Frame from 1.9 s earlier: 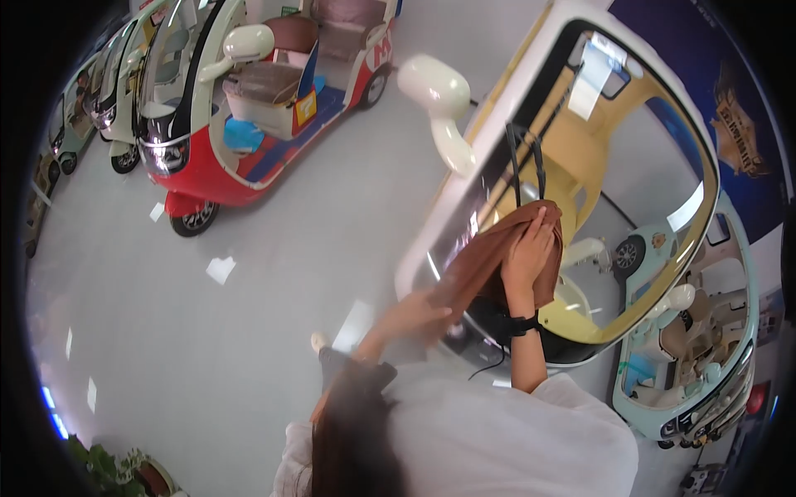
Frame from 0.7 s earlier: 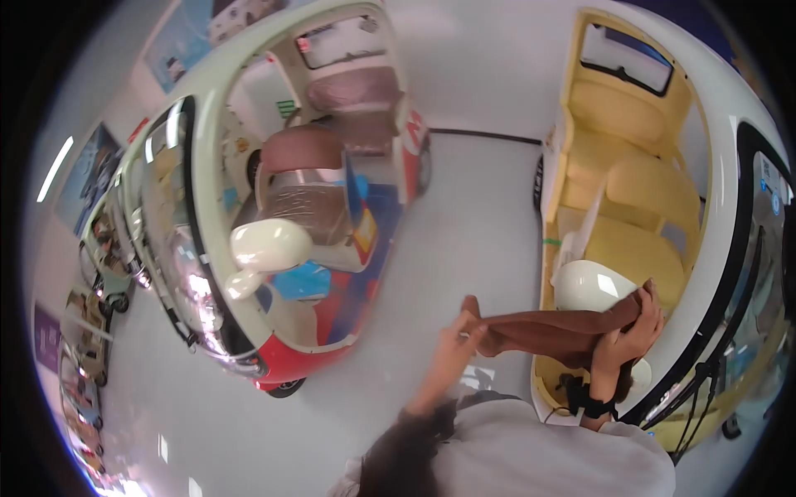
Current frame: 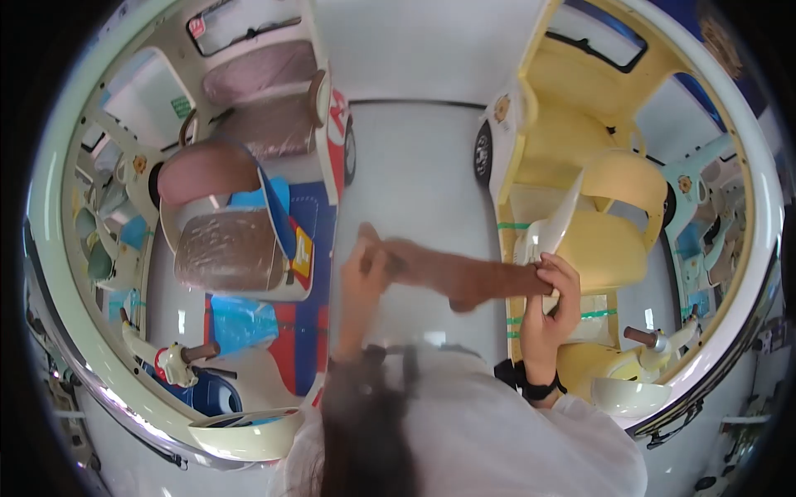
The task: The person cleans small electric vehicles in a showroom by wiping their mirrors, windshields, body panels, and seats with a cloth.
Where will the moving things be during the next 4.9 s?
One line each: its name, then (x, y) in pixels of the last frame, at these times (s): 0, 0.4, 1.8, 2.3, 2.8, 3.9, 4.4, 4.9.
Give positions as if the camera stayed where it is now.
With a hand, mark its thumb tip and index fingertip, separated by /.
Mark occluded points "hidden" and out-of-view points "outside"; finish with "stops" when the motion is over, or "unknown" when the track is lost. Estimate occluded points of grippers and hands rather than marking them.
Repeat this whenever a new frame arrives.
brown cleaning cloth: (460, 276) (323, 230) (235, 143) (212, 139) (190, 155) (199, 130) (204, 132) (203, 139)
left hand: (380, 250)/(380, 250) (266, 255)/(259, 252) (225, 131)/(204, 142) (223, 137)/(199, 143) (201, 143)/(193, 155) (196, 134)/(190, 139) (197, 133)/(192, 137) (195, 140)/(198, 148)
right hand: (535, 284)/(539, 269) (379, 215)/(368, 199) (211, 135)/(208, 132) (215, 131)/(211, 135) (191, 138)/(180, 141) (182, 133)/(181, 135) (184, 131)/(182, 135) (183, 141)/(184, 147)

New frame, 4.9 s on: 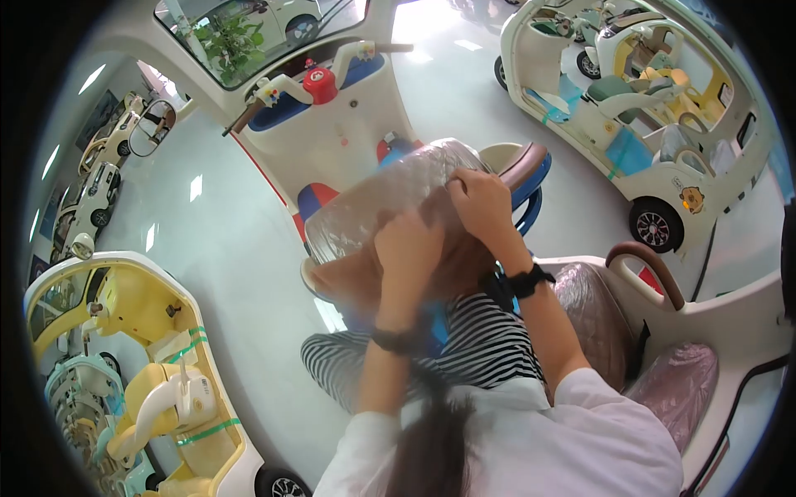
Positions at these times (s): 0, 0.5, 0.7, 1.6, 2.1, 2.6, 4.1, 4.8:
brown cleaning cloth: (433, 236) (376, 268) (393, 239) (415, 244) (369, 261) (318, 294) (443, 223) (395, 251)
left hand: (436, 214)/(414, 213) (428, 220)/(413, 227) (426, 237)/(404, 222) (382, 266)/(371, 242) (341, 267)/(336, 257) (213, 326)/(206, 324) (399, 244)/(386, 235) (355, 322)/(347, 310)
right hand: (457, 182)/(454, 182) (443, 184)/(444, 189) (456, 205)/(450, 189) (461, 232)/(465, 198) (388, 243)/(398, 218) (347, 260)/(346, 223) (484, 188)/(481, 185) (396, 247)/(416, 227)

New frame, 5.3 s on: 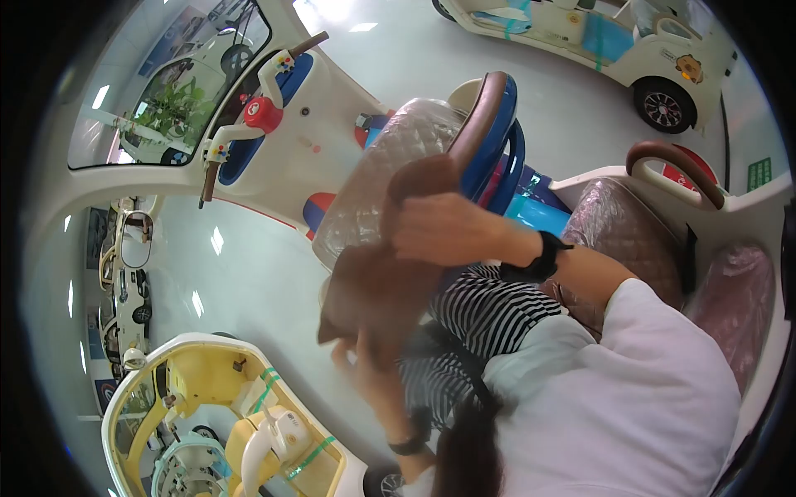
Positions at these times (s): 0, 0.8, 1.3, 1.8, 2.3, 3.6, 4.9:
brown cleaning cloth: (383, 273) (416, 215) (322, 287) (343, 294) (435, 156) (495, 206) (410, 272)
left hand: (376, 352)/(360, 322) (406, 284)/(403, 251) (322, 339)/(308, 319) (359, 339)/(338, 325) (451, 184)/(414, 169) (508, 268)/(504, 233) (382, 349)/(363, 310)
right hand: (404, 252)/(410, 241) (429, 152)/(440, 153) (319, 304)/(325, 301) (370, 297)/(377, 294) (450, 79)/(458, 94) (522, 136)/(525, 146) (411, 204)/(431, 202)

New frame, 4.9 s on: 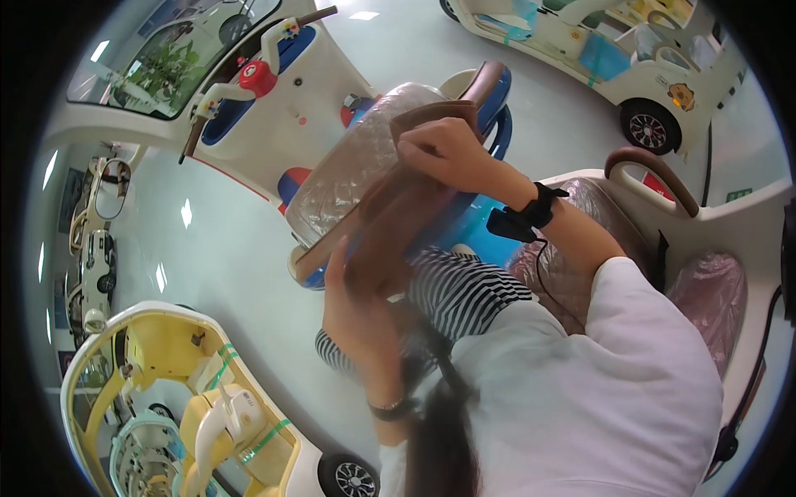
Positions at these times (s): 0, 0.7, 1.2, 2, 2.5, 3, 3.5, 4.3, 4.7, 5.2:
brown cleaning cloth: (398, 211) (469, 97) (445, 146) (343, 213) (334, 243) (324, 235) (321, 254) (376, 194) (351, 187) (341, 241)
left hand: (361, 290)/(347, 242) (458, 147)/(456, 114) (423, 219)/(426, 180) (301, 285)/(290, 272) (302, 228)/(308, 210) (293, 282)/(283, 275) (314, 305)/(304, 304) (331, 224)/(326, 212) (317, 222)/(319, 197) (290, 309)/(282, 283)
right hand: (407, 147)/(425, 151) (469, 38)/(471, 54) (444, 77)/(453, 81) (319, 259)/(328, 255) (344, 250)/(357, 255) (285, 281)/(291, 278) (305, 309)/(306, 300) (387, 147)/(402, 150) (352, 145)/(377, 142) (389, 221)/(381, 176)

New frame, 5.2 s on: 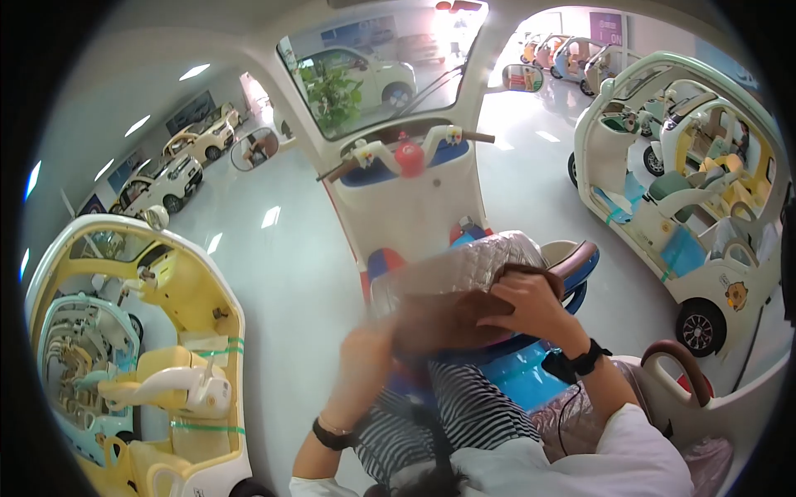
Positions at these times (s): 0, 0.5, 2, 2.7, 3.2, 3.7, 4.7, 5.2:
brown cleaning cloth: (450, 317) (390, 222) (438, 257) (439, 257) (452, 300) (443, 256) (443, 252) (439, 252)
left hand: (385, 339)/(394, 319) (341, 245)/(355, 223) (417, 264)/(418, 260) (415, 267)/(417, 260) (433, 302)/(435, 301) (425, 270)/(426, 257) (419, 268)/(419, 259) (419, 270)/(413, 256)
right hand: (485, 321)/(495, 292) (429, 222)/(421, 200) (460, 258)/(462, 253) (460, 252)/(460, 245) (486, 307)/(484, 305) (472, 245)/(476, 242) (477, 248)/(481, 247) (467, 260)/(462, 245)

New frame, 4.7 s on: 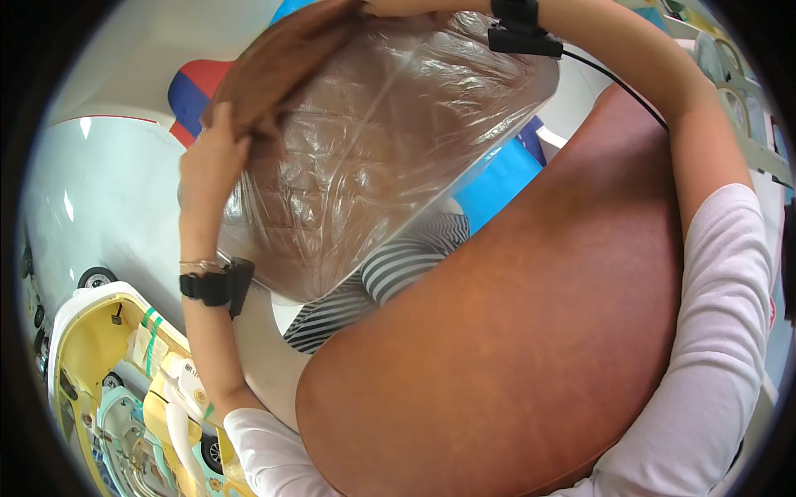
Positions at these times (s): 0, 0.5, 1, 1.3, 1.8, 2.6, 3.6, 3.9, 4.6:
brown cleaning cloth: (280, 62) (268, 66) (261, 71) (261, 78) (252, 82) (379, 228) (338, 185) (363, 201) (340, 222)
left hand: (242, 137)/(228, 113) (245, 138)/(211, 111) (211, 141)/(205, 111) (205, 155)/(200, 123) (193, 162)/(191, 126) (369, 299)/(371, 288) (331, 244)/(313, 257) (357, 251)/(335, 263) (254, 271)/(250, 257)
right hand: (387, 14)/(395, 5) (365, 57)/(332, 16) (344, 37)/(339, 10) (340, 37)/(332, 15) (323, 47)/(304, 16) (430, 222)/(425, 218) (386, 181)/(371, 171) (413, 204)/(403, 199) (447, 178)/(403, 164)

